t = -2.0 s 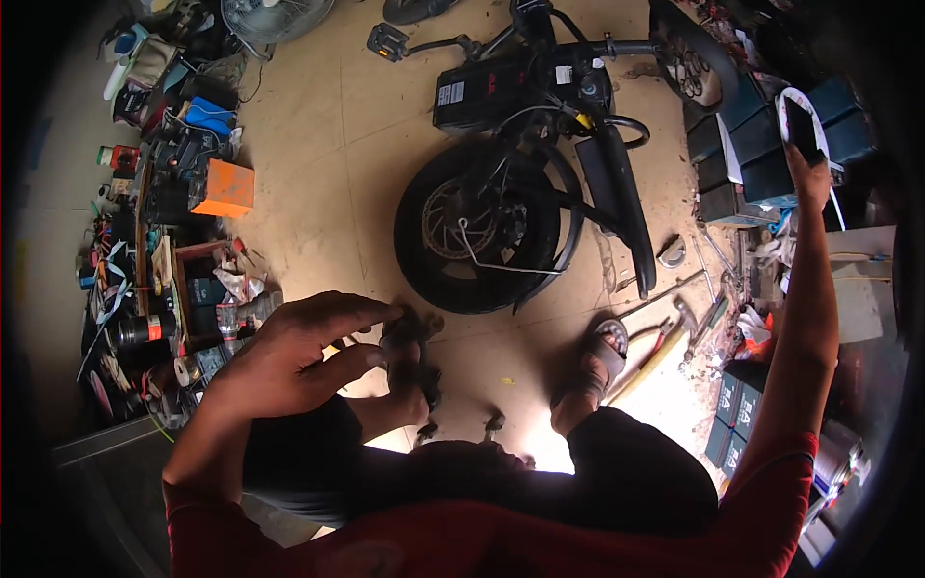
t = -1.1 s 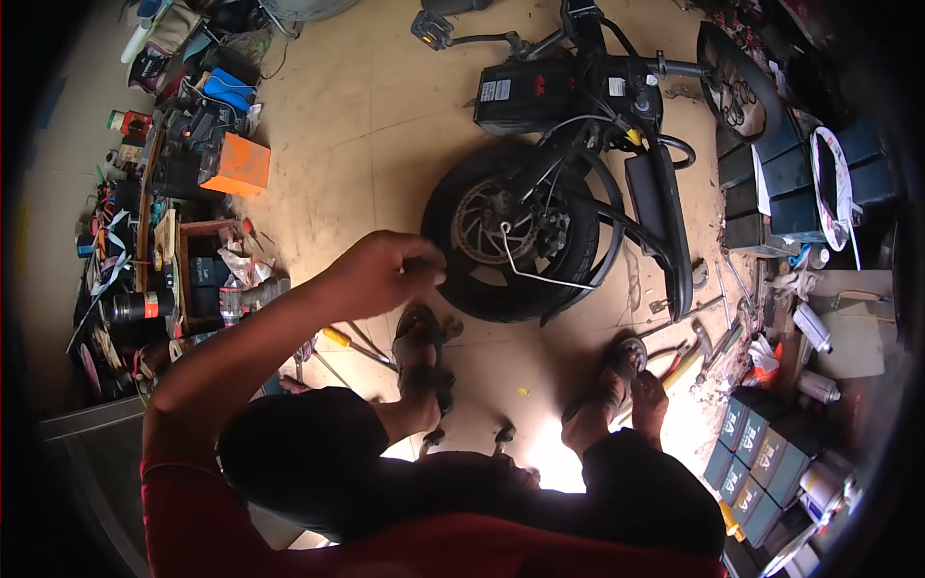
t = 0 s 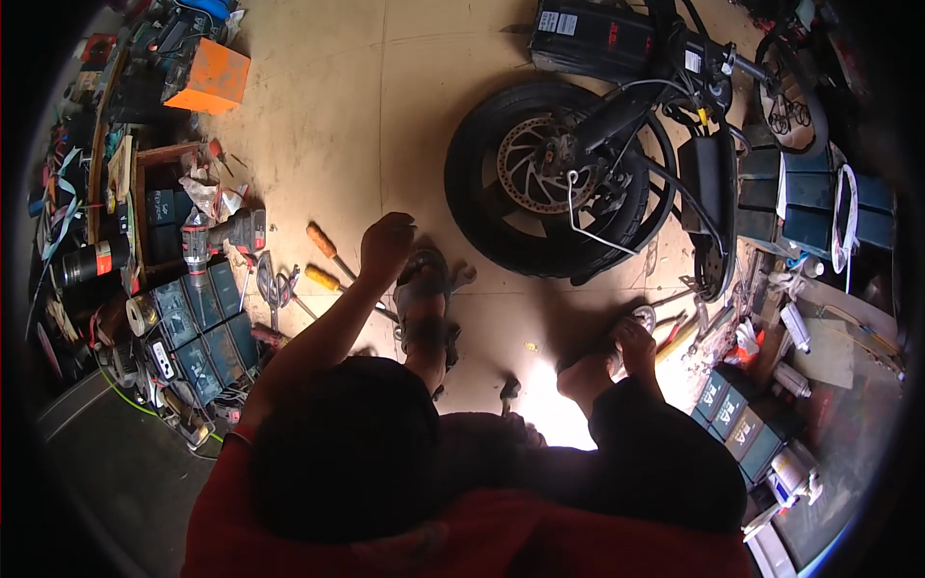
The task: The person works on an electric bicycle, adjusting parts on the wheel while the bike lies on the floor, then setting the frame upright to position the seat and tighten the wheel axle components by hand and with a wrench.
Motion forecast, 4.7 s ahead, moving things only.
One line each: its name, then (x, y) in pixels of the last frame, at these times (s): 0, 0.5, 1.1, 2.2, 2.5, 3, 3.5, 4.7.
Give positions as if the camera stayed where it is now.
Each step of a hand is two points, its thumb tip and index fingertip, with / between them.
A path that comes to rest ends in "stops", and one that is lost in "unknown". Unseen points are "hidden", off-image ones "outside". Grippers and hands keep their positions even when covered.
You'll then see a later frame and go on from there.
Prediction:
left hand: (413, 232)/(411, 224) (390, 311)/(388, 307) (361, 348)/(358, 344) (369, 362)/(361, 355) (366, 362)/(357, 359) (363, 365)/(356, 361) (361, 342)/(363, 335) (343, 357)/(341, 353)
right hand: (620, 332)/(620, 336) (629, 337)/(626, 328) (716, 336)/(716, 323) (730, 353)/(729, 339) (722, 356)/(724, 341) (719, 364)/(723, 348) (720, 366)/(725, 350) (712, 362)/(714, 346)

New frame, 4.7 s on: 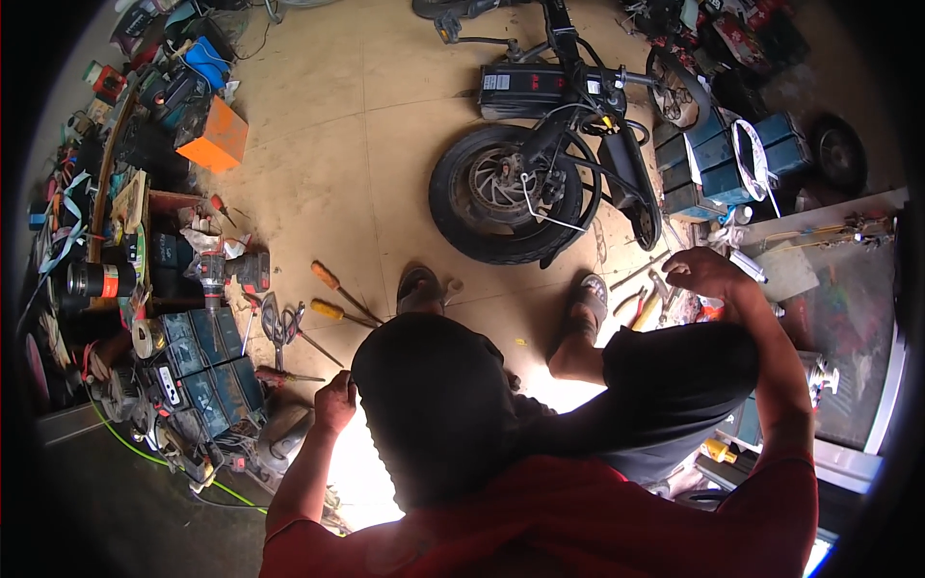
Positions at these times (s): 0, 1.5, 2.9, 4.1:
long-handled metal wrench tool: hidden (462, 169) (471, 176) (479, 176)
left hand: (350, 387)/(348, 384) (464, 176)/(475, 163) (470, 185)/(463, 173) (468, 178)/(459, 167)
right hand: (670, 279)/(668, 273) (616, 302)/(610, 294) (610, 301)/(605, 297) (600, 298)/(593, 291)

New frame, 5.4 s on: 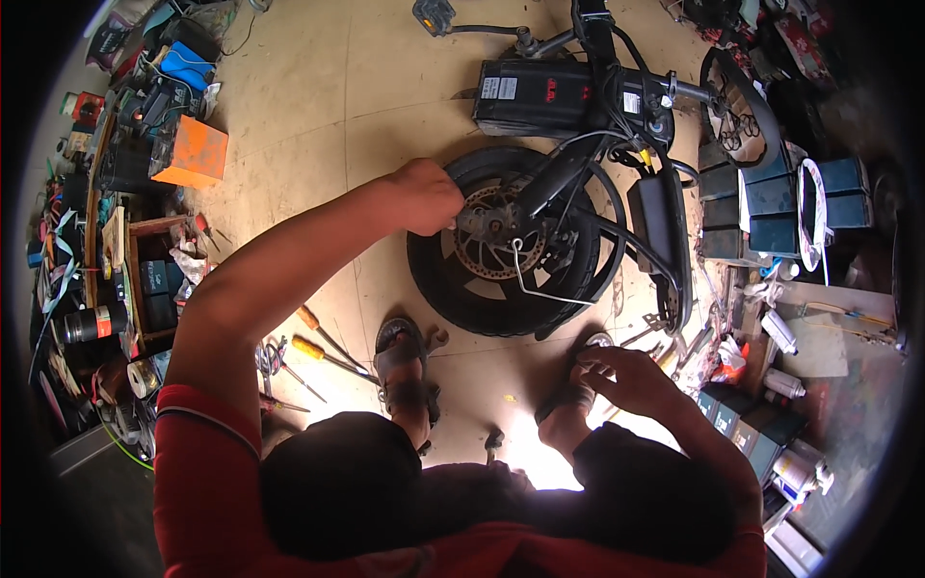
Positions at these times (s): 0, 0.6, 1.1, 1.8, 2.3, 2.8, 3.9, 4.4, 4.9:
long-handled metal wrench tool: (464, 218) (453, 216) (446, 210) (451, 206) (446, 192) (452, 186) (418, 196) (428, 197) (431, 201)
left hand: (447, 228)/(435, 212) (453, 231)/(437, 217) (457, 224)/(450, 203) (459, 219)/(453, 206) (461, 209)/(458, 206) (470, 205)/(468, 195) (448, 162)/(487, 177) (459, 189)/(458, 166) (445, 206)/(442, 183)
right hand: (589, 377)/(585, 359) (508, 238)/(507, 203) (501, 244)/(501, 206) (499, 236)/(507, 206) (500, 235)/(513, 211) (502, 233)/(523, 211) (482, 217)/(480, 202) (498, 228)/(510, 215) (500, 224)/(516, 214)

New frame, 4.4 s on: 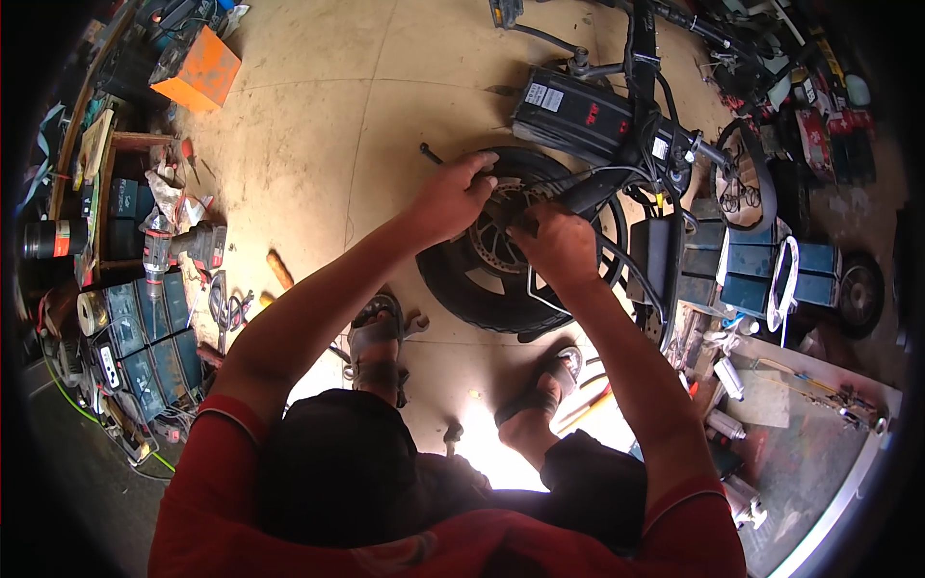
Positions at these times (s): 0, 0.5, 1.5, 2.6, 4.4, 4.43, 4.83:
left hand: (493, 181)/(493, 158) (472, 193)/(473, 169) (298, 403)/(285, 400) (443, 253)/(429, 232) (417, 272)/(412, 256) (417, 272)/(412, 256) (435, 200)/(428, 183)
right hand: (516, 228)/(529, 218) (517, 225)/(533, 218) (514, 248)/(515, 231) (538, 221)/(538, 205) (520, 224)/(528, 208) stops

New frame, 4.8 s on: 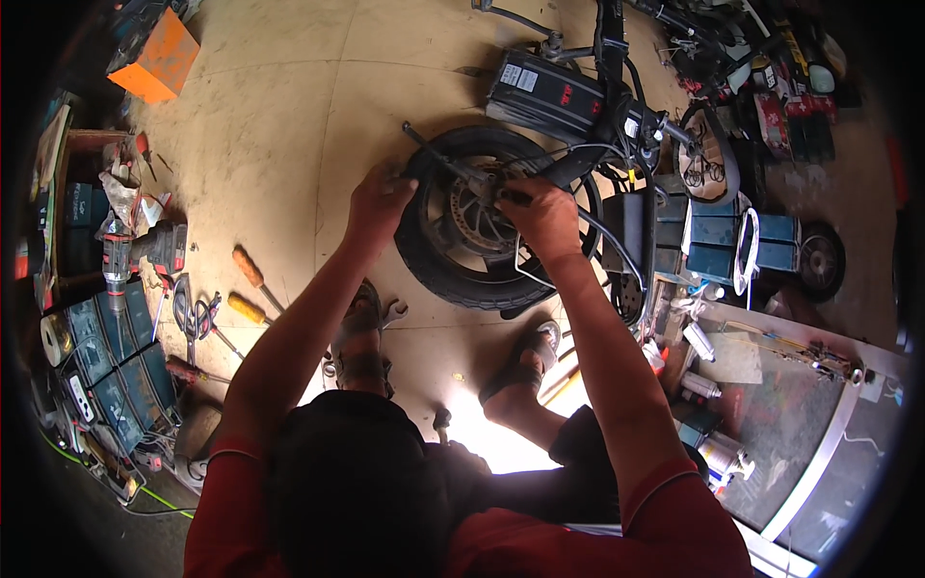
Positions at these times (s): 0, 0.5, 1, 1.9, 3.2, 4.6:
left hand: (411, 180)/(402, 164) (413, 148)/(416, 149) (411, 150)/(413, 152) stops

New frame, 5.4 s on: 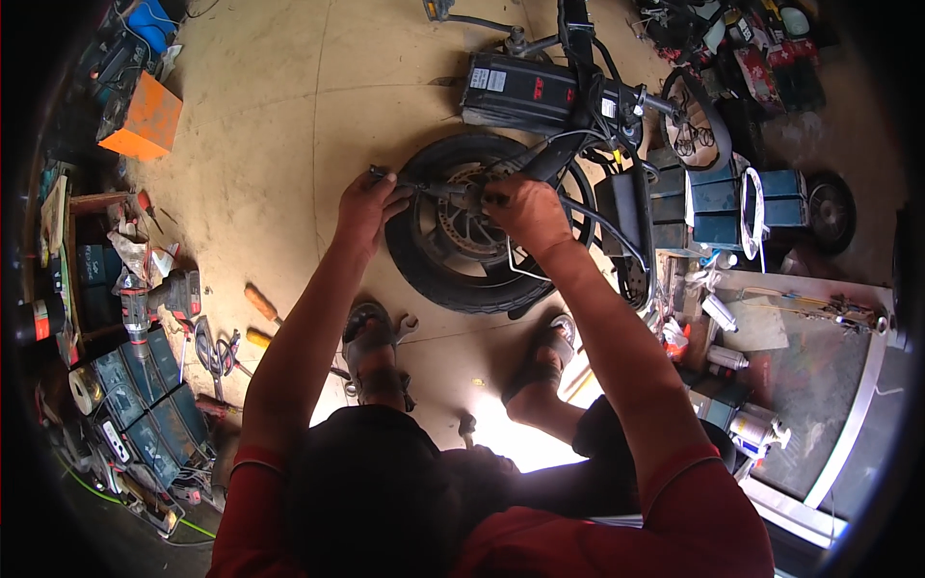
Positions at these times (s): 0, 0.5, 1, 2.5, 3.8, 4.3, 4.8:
long-handled metal wrench tool: (425, 188) (448, 174) (453, 187) (450, 188) (429, 197) (410, 194) (423, 206)
black folding electric bicycle: (582, 104) (582, 104) (582, 104) (577, 128) (572, 113) (580, 109) (584, 115)
left hand: (393, 174)/(394, 171) (455, 194)/(467, 160) (453, 207)/(461, 178) (449, 200)/(443, 189) (464, 211)/(460, 178) (486, 187)/(461, 191) (418, 201)/(393, 173)
right hand: (489, 206)/(495, 190) (570, 346)/(567, 336) (541, 356)/(540, 349) (635, 279)/(608, 271) (631, 253)/(599, 249) (624, 241)/(599, 251) (629, 246)/(606, 262)

